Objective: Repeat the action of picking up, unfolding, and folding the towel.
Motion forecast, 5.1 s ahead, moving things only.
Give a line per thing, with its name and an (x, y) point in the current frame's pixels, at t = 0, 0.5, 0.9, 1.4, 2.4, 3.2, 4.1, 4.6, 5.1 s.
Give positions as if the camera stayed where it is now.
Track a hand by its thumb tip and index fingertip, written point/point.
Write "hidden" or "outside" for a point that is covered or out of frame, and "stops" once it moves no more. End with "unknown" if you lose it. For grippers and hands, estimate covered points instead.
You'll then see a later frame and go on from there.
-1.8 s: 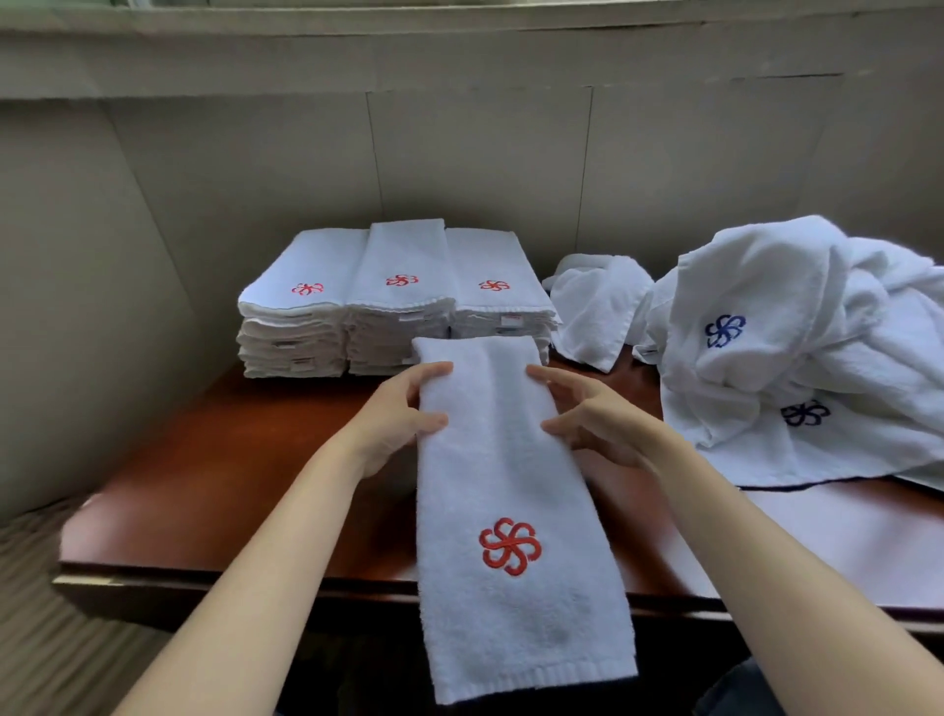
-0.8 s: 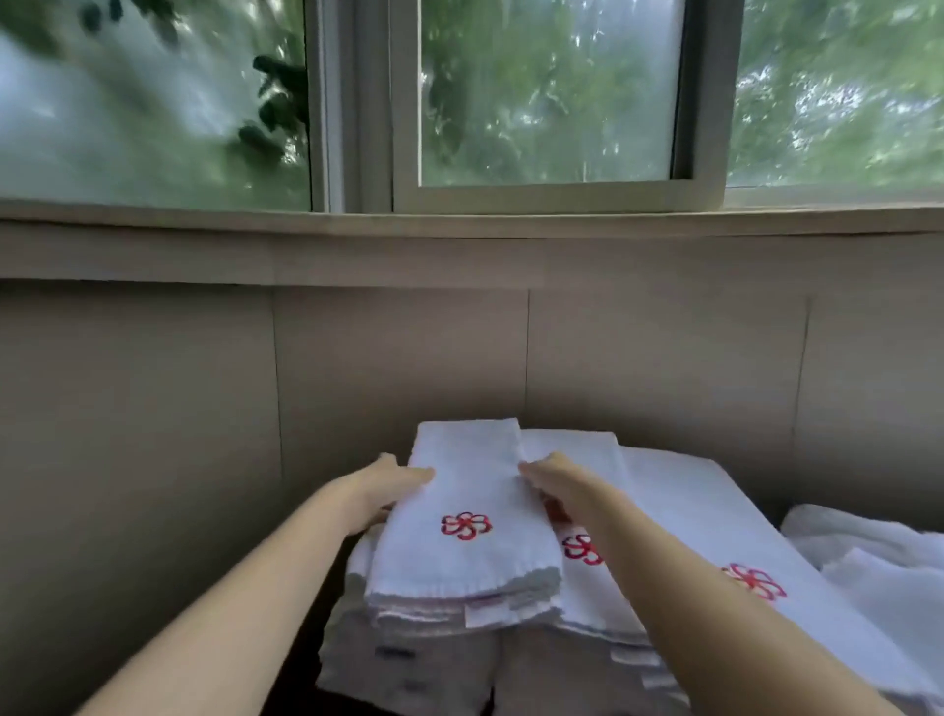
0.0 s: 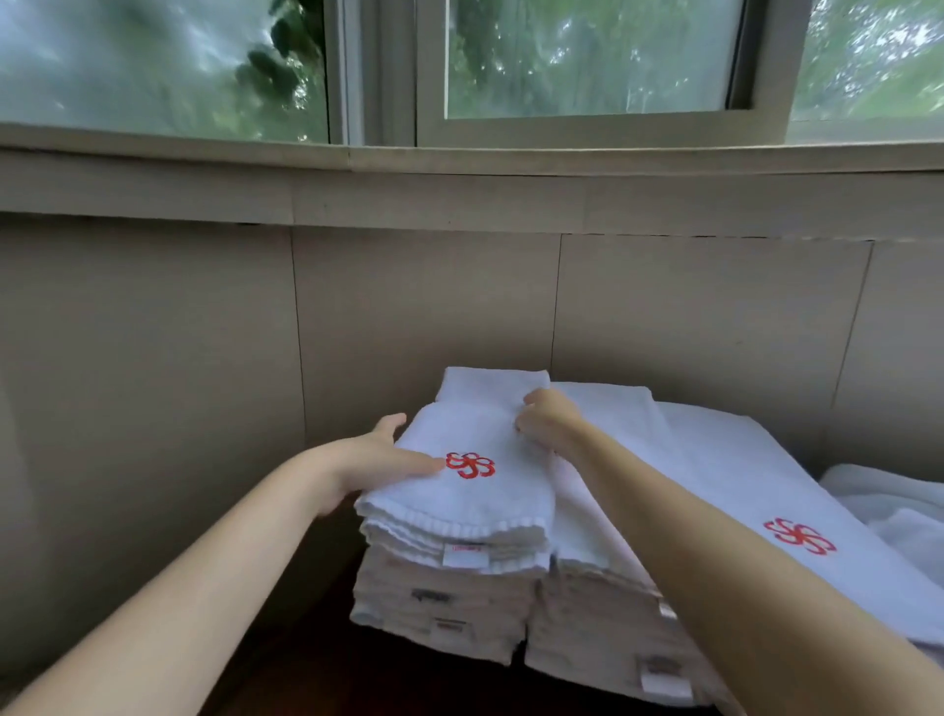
left hand: (448, 463)/(408, 415) (493, 479)/(462, 437) (495, 483)/(462, 445) (476, 542)/(557, 506) outside unknown
right hand: (530, 421)/(523, 412) (466, 406)/(470, 396) (433, 420)/(440, 404) (495, 429)/(513, 418) unknown

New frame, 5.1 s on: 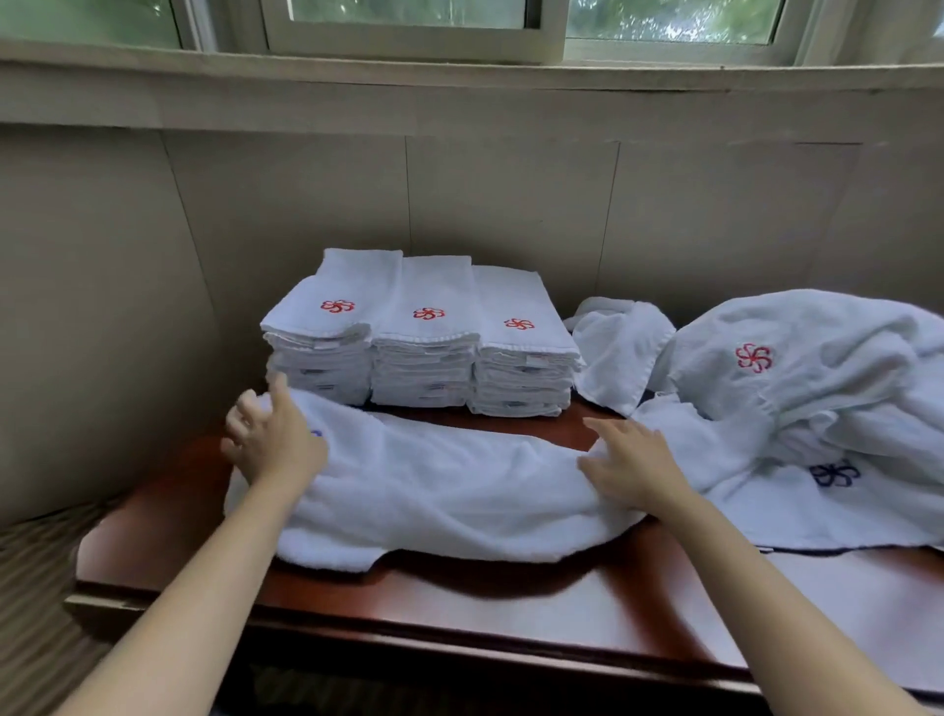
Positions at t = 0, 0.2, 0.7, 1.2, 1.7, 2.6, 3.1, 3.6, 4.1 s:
white towel with blue flower logo: (479, 492) (484, 511) (474, 570) (476, 509) (516, 328) (482, 556) (483, 560) (439, 547) (479, 558)
left hand: (303, 438)/(277, 379) (377, 452)/(384, 418) (352, 463)/(355, 461) (320, 339)/(346, 289) (307, 145)/(330, 126) (331, 496)/(308, 468) (129, 517)/(169, 492) (413, 467)/(398, 444) (505, 467)/(475, 436)
right hand: (579, 455)/(583, 421) (577, 467)/(588, 459) (650, 518)/(633, 526) (611, 462)/(596, 458) (733, 187)/(739, 182) (576, 488)/(596, 489) (568, 470)/(605, 457) (712, 440)/(718, 455) (933, 592)/(920, 587)

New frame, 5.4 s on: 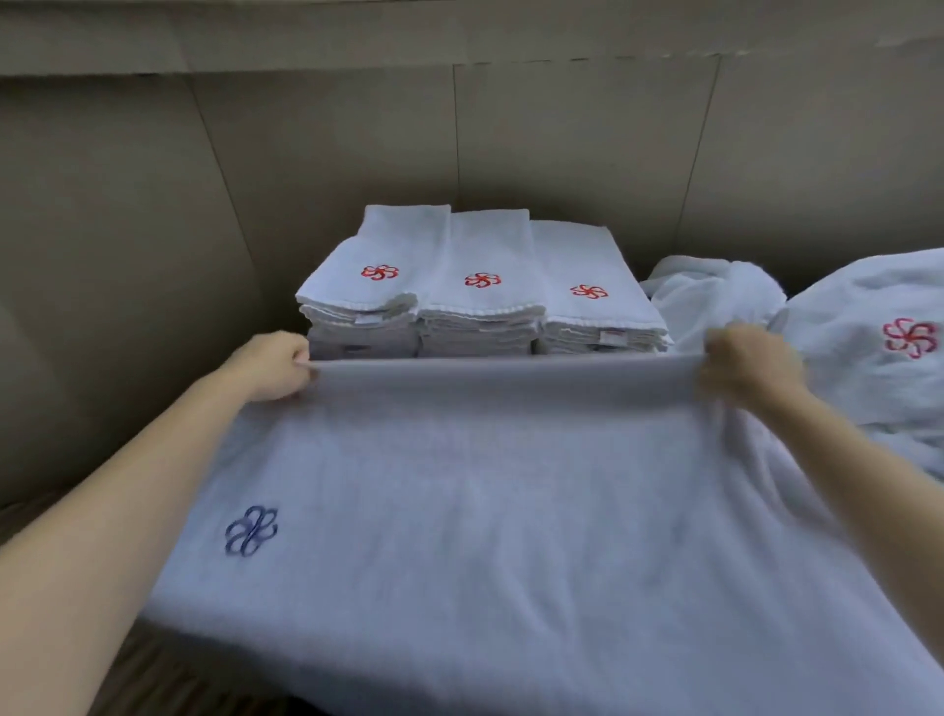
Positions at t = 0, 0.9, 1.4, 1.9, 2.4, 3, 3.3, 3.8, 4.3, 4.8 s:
white towel with blue flower logo: (524, 531) (550, 564) (554, 561) (525, 551) (589, 547) (585, 541) (585, 544) (585, 543) (564, 559) (562, 571)
left hand: (298, 370)/(294, 373) (247, 474)/(255, 443) (282, 448)/(276, 410) (686, 493)/(702, 469) (851, 389)/(819, 403) (865, 516)/(875, 485) (735, 502)/(707, 447) (708, 496)/(679, 440) (448, 438)/(428, 406) outside/(528, 615)
right hand: (716, 362)/(716, 354) (774, 528)/(768, 521) (789, 533)/(761, 546) (904, 494)/(909, 469) outside/(903, 488) (923, 497)/(902, 442) outside outside (691, 483)/(695, 449) (570, 710)/(573, 648)

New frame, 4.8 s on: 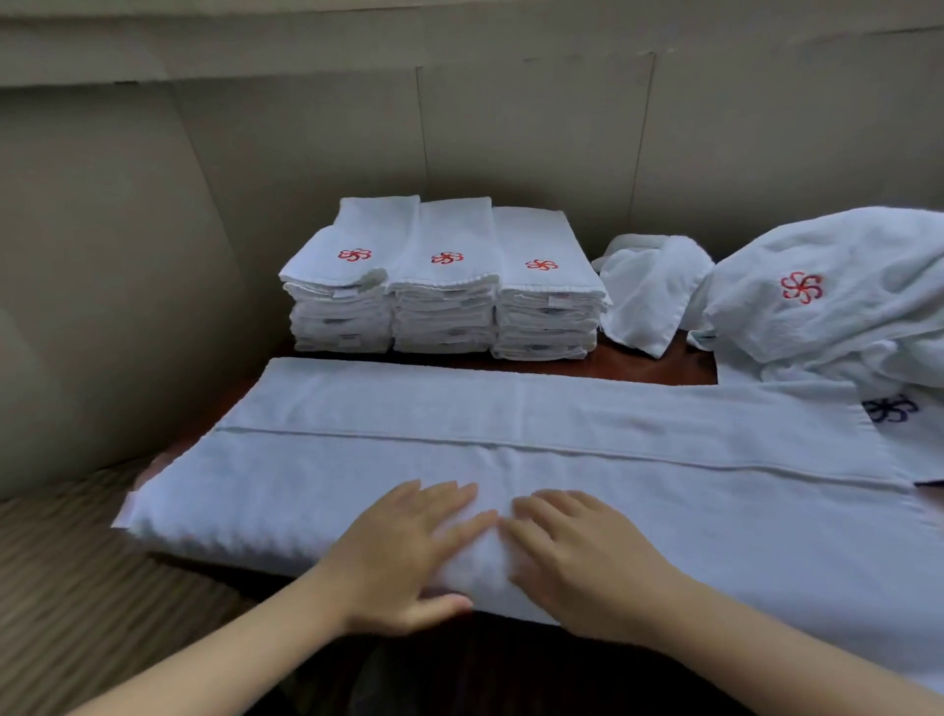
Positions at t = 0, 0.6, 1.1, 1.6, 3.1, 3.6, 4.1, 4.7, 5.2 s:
white towel with blue flower logo: (509, 480) (514, 441) (502, 422) (517, 420) (510, 451) (501, 447) (493, 440) (504, 446) (509, 448)
left hand: (465, 600)/(484, 520) (208, 431)/(238, 424) (281, 369)/(285, 374) (291, 365)/(283, 348) (473, 369)/(482, 382) (449, 374)/(455, 382) (442, 391)/(442, 373) (360, 371)/(341, 357) (311, 380)/(293, 382)
right hand: (512, 576)/(518, 537) (612, 480)/(566, 421) (615, 384)/(630, 393) (599, 371)/(625, 390) (862, 464)/(849, 448) (537, 444)/(538, 418) (478, 449)/(467, 404) (478, 473)/(457, 433) (479, 476)/(467, 432)

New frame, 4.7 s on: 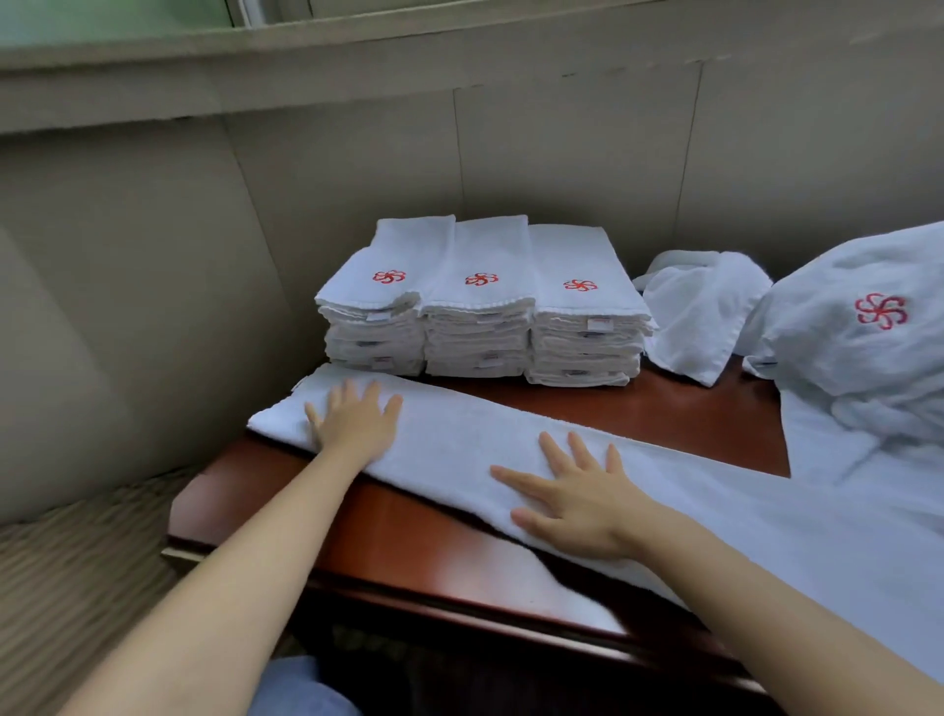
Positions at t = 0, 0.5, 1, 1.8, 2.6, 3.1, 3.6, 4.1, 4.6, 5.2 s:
white towel with blue flower logo: (538, 480) (545, 482) (573, 493) (728, 527) (755, 539) (756, 536) (690, 500) (620, 516) (641, 421) (585, 267)
left hand: (391, 395)/(373, 379) (342, 404)/(325, 405) (554, 502)/(603, 481) (528, 432)/(575, 405) (580, 455)/(569, 424) (580, 436)/(569, 429) (611, 455)/(567, 420) (574, 463)/(578, 414) (583, 359)/(592, 276) (542, 259)/(532, 236)
right hand: (510, 511)/(489, 466) (512, 514)/(499, 464) (636, 434)/(617, 458) outside outside outside (803, 510)/(809, 494) (668, 469)/(660, 415) (705, 369)/(695, 293) (609, 257)/(605, 274)

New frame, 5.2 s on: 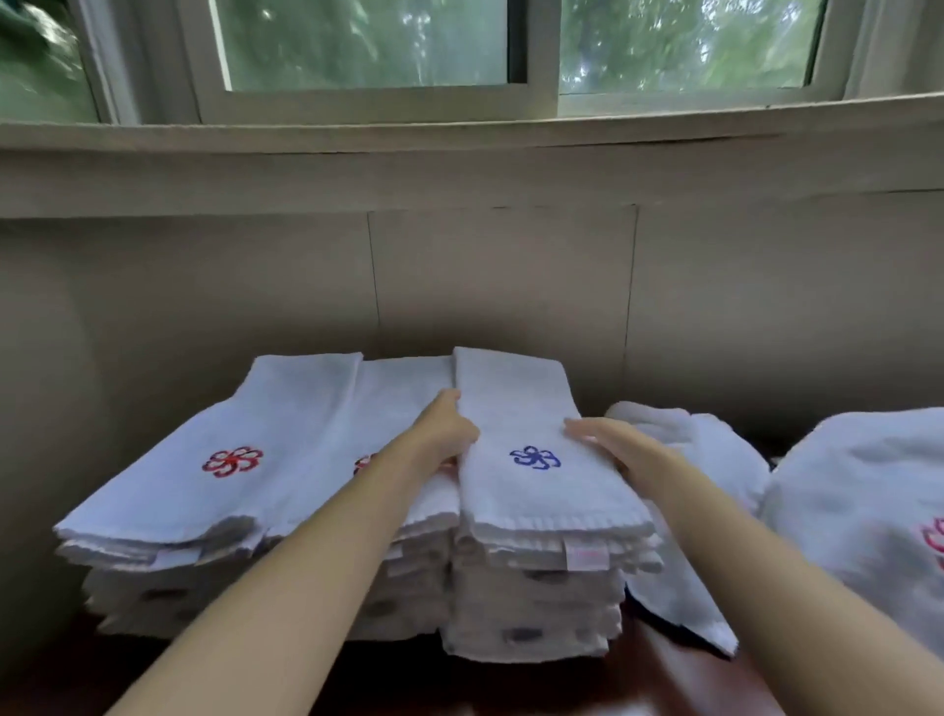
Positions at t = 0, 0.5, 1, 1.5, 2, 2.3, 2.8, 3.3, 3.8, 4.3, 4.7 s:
plain white towel: (701, 480) (701, 480) (701, 480) (686, 494) (726, 702) outside outside outside outside outside outside
left hand: (471, 429)/(459, 393) (499, 462)/(480, 443) (635, 612)/(644, 580) (705, 602)/(692, 538) outside outside (136, 703)/(160, 680) outside outside outside outside
right hand: (559, 427)/(555, 445) (538, 449)/(542, 453) (807, 653)/(779, 584) outside/(833, 631) outside/(810, 652) outside outside outside outside outside outside

